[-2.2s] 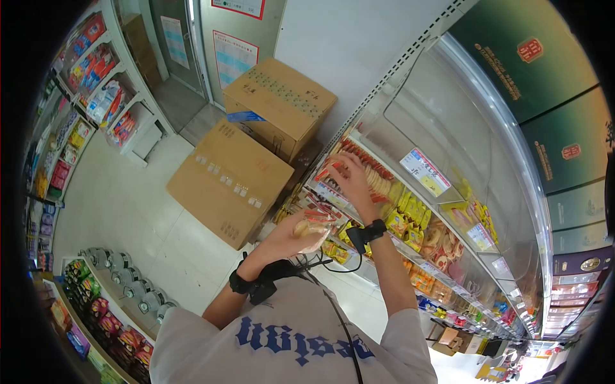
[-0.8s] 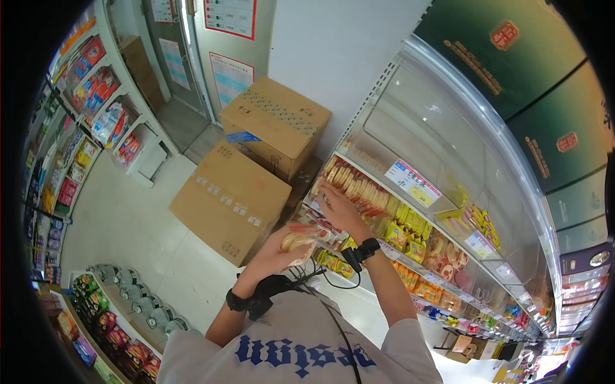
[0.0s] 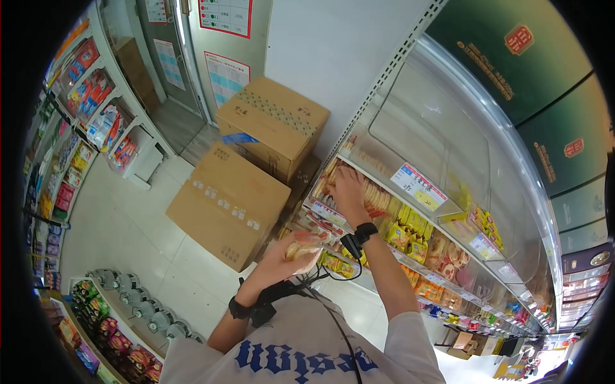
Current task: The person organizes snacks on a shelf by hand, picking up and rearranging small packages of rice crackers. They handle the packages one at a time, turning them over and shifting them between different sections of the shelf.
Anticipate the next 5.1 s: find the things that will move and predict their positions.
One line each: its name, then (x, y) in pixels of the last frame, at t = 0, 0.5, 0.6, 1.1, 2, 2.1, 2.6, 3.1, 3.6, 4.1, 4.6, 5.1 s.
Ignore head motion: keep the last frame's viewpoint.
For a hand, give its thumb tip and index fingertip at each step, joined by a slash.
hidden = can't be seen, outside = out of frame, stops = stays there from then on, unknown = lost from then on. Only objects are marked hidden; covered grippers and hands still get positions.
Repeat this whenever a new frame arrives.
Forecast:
bunch of rice cracker packets: (302, 251) (291, 249) (291, 249) (297, 253) (295, 253) (289, 248) (281, 235) (281, 225) (319, 233) (345, 240) (351, 200) (330, 197)
round rice cracker packet: hidden hidden hidden hidden hidden hidden (326, 184) (343, 205) (330, 231) (353, 239) (357, 195) hidden
left hand: (314, 256)/(315, 239) (303, 256)/(305, 237) (302, 256)/(304, 237) (308, 260)/(310, 244) (305, 261)/(309, 245) (300, 252)/(303, 236) (285, 233)/(286, 218) (280, 219)/(282, 208) (310, 221)/(318, 223) (354, 247)/(345, 224) (319, 226)/(319, 215) (327, 221)/(326, 216)
right hand: (330, 186)/(337, 170) (338, 176)/(347, 162) (343, 180)/(351, 176) (341, 198)/(344, 192) (359, 190)/(375, 178) (340, 188)/(353, 182) (318, 187)/(326, 192) (353, 206)/(352, 197) (335, 237)/(336, 224) (363, 247)/(368, 226) (353, 211)/(367, 190) (327, 205)/(334, 191)

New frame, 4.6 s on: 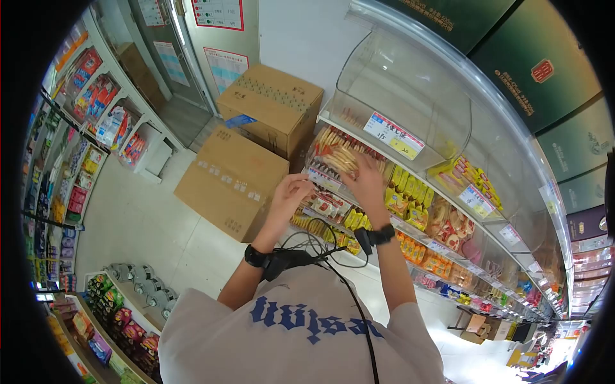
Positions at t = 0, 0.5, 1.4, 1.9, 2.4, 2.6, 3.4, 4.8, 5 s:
bunch of rice cracker packets: (339, 161) (322, 163) hidden hidden hidden hidden hidden hidden hidden
round rice cracker packet: hidden hidden hidden hidden (462, 229) (475, 236) (359, 162) (326, 162) hidden
left hand: (308, 185)/(309, 177) (316, 182)/(316, 178) (334, 190)/(341, 163) (332, 192)/(342, 165) (332, 191)/(338, 163) (331, 190)/(337, 163) (330, 189)/(335, 163) (334, 193)/(333, 162) (353, 187)/(346, 157)
right hand: (342, 172)/(353, 151) (320, 171)/(327, 158) (390, 197)/(389, 187) (469, 237)/(473, 236) (465, 227)/(471, 227) (475, 236)/(482, 231) (368, 169)/(372, 154) (369, 179)/(363, 172) (404, 203)/(400, 198)

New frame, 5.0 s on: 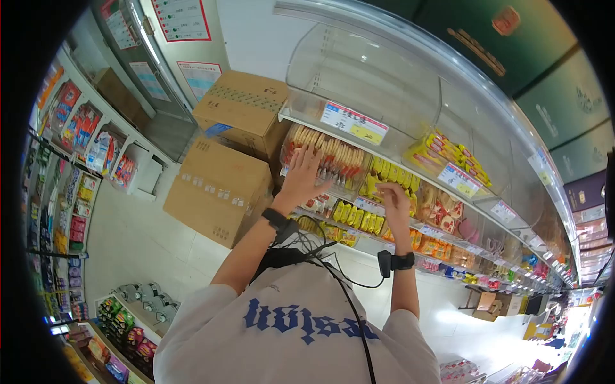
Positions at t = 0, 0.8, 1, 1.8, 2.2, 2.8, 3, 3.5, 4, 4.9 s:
round rice cracker packet: hidden hidden hidden hidden hidden hidden hidden (466, 221) (435, 219) (390, 190)
round rice cracker packet: hidden hidden hidden hidden hidden hidden hidden (466, 224) (435, 227) (418, 225)
left hand: (330, 180)/(319, 151) (322, 155)/(327, 134) (322, 158)/(330, 138) (335, 166)/(339, 144) (336, 159)/(338, 142) (343, 166)/(345, 141) (371, 191)/(375, 172) (407, 219)/(412, 208) (435, 232)/(437, 205) (398, 196)/(389, 180)
right hand: (385, 190)/(380, 186) (434, 240)/(429, 237) (436, 242)/(432, 239) (428, 244)/(422, 242) (414, 232)/(408, 231) (450, 219)/(458, 216) (443, 217)/(459, 203) (464, 216)/(466, 212) (444, 234)/(440, 225) (434, 224)/(433, 215)

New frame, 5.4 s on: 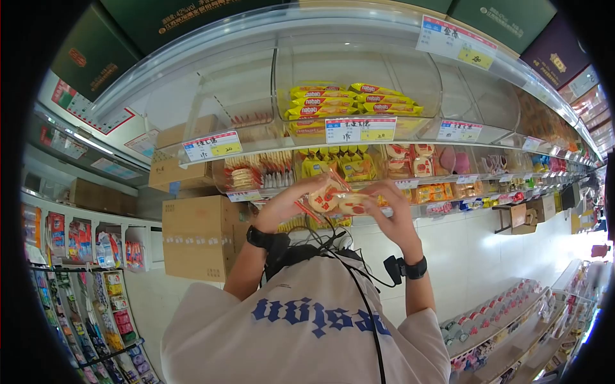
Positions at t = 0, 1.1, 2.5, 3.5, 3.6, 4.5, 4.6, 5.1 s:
round rice cracker packet: (355, 204) (337, 194) (329, 205) hidden hidden hidden hidden hidden
round rice cracker packet: hidden hidden (417, 158) (347, 190) (345, 193) (330, 193) (327, 192) (324, 188)
round rice cracker packet: hidden hidden hidden hidden hidden (415, 147) (413, 148) (421, 163)
left hand: (320, 178)/(333, 178) (310, 173)/(328, 172) (323, 202)/(323, 182) (350, 187)/(344, 175) (344, 187)/(339, 174) (327, 186)/(324, 175) (323, 184)/(321, 173) (319, 182)/(318, 169)
right hand: (366, 202)/(370, 192) (344, 181)/(350, 172) (413, 152)/(414, 147) (352, 211)/(355, 193) (361, 205)/(363, 190) (412, 158)/(424, 139) (413, 158)/(422, 141) (424, 163)/(423, 153)

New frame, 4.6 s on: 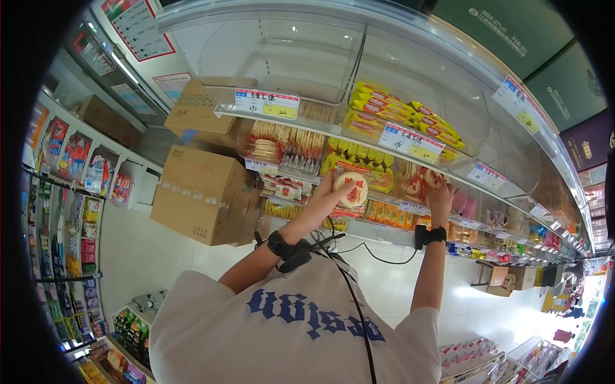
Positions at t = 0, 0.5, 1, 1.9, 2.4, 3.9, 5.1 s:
round rice cracker packet: (351, 190) (350, 185) (369, 190) hidden hidden hidden hidden
round rice cracker packet: (432, 179) (436, 195) (406, 210) (336, 175) (297, 155) (289, 156) hidden
left hand: (352, 181)/(350, 170) (348, 178)/(349, 166) (373, 182)/(372, 172) (338, 182)/(333, 158) (287, 167)/(282, 144) (271, 169)/(267, 156) (307, 161)/(300, 146)
right hand: (429, 188)/(442, 175) (439, 196)/(442, 187) (422, 221)/(419, 205) (344, 185)/(355, 160) (299, 171)/(316, 137) (290, 164)/(294, 141) (385, 199)/(382, 194)

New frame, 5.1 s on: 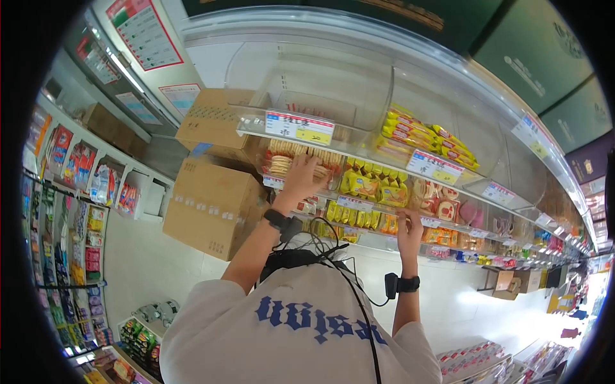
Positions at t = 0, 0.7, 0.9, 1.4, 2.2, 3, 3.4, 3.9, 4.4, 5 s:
small bunch of rice cracker packets: hidden hidden hidden (453, 195) (457, 196) (449, 197) (461, 199) (434, 192) (420, 200) (328, 167)
right hand: (402, 215)/(399, 210) (439, 195)/(444, 193) (424, 187)/(432, 185) (450, 193)/(456, 195) (457, 194)/(463, 196) (444, 193)/(450, 185) (456, 196)/(459, 199) (433, 188)/(441, 186) (416, 206)/(430, 193) (325, 173)/(341, 152)

